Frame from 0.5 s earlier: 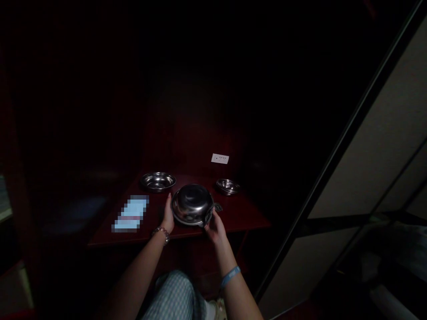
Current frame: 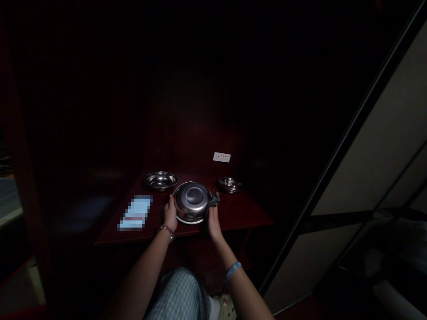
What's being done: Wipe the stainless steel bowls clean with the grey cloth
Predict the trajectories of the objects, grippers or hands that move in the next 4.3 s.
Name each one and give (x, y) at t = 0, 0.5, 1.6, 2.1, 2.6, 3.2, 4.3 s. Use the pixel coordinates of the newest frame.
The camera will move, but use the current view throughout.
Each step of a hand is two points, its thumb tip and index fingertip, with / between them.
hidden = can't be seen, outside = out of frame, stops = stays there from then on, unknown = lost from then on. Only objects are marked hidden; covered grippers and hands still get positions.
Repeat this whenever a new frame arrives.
grey cloth: (213, 202) (208, 200) (206, 213) (197, 190) (194, 213) (202, 193) (209, 209)
right hand: (211, 206)/(210, 195) (203, 208)/(205, 195) (203, 226)/(195, 214) (198, 189)/(197, 183) (192, 226)/(183, 212) (202, 191)/(201, 184) (207, 213)/(208, 210)

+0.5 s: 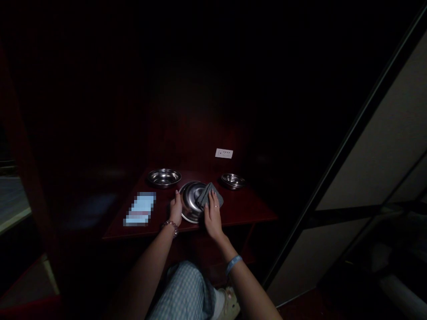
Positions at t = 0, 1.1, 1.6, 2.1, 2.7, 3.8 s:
grey cloth: (211, 196) (209, 208) (200, 186) (197, 209) (205, 189) (212, 205)
right hand: (206, 204)/(208, 191) (206, 222)/(198, 210) (201, 185)/(200, 180) (195, 221)/(186, 208) (205, 188)/(204, 181) (210, 209)/(211, 206)

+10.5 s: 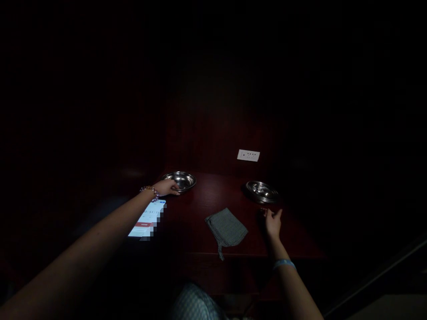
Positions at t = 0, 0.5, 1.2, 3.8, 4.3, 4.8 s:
grey cloth: (226, 228) (226, 228) (226, 228) (210, 204) (205, 209) (205, 219)
stainless steel bowl: (179, 180) (180, 180) (231, 193) (209, 212) (208, 211) hidden
left hand: (180, 194)/(179, 193) (181, 192)/(175, 193) (216, 207)/(218, 208) (191, 199)/(196, 197) (189, 198)/(197, 198) unknown
right hand: (267, 207)/(279, 206) (269, 207)/(278, 205) (239, 200)/(222, 200) (195, 217)/(195, 202) (196, 220)/(190, 213) (208, 211)/(207, 219)

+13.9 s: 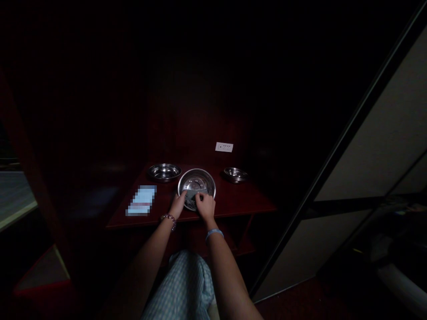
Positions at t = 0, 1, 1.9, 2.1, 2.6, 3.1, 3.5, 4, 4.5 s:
grey cloth: (191, 198) (191, 196) (193, 197) (193, 197) (193, 198) (191, 197) (194, 193) (203, 184) (191, 188)
left hand: (188, 187)/(189, 188) (188, 187)/(189, 187) (187, 188)/(184, 184) (188, 187)/(184, 182) (188, 187)/(186, 183) (187, 187)/(187, 185) (187, 191)/(181, 182) stops
right hand: (198, 192)/(196, 195) (199, 192)/(196, 195) (199, 191)/(197, 195) (199, 192)/(197, 195) (198, 192)/(196, 195) (188, 197)/(186, 194) (198, 194)/(197, 191) (191, 193)/(201, 183) (185, 200)/(181, 193)

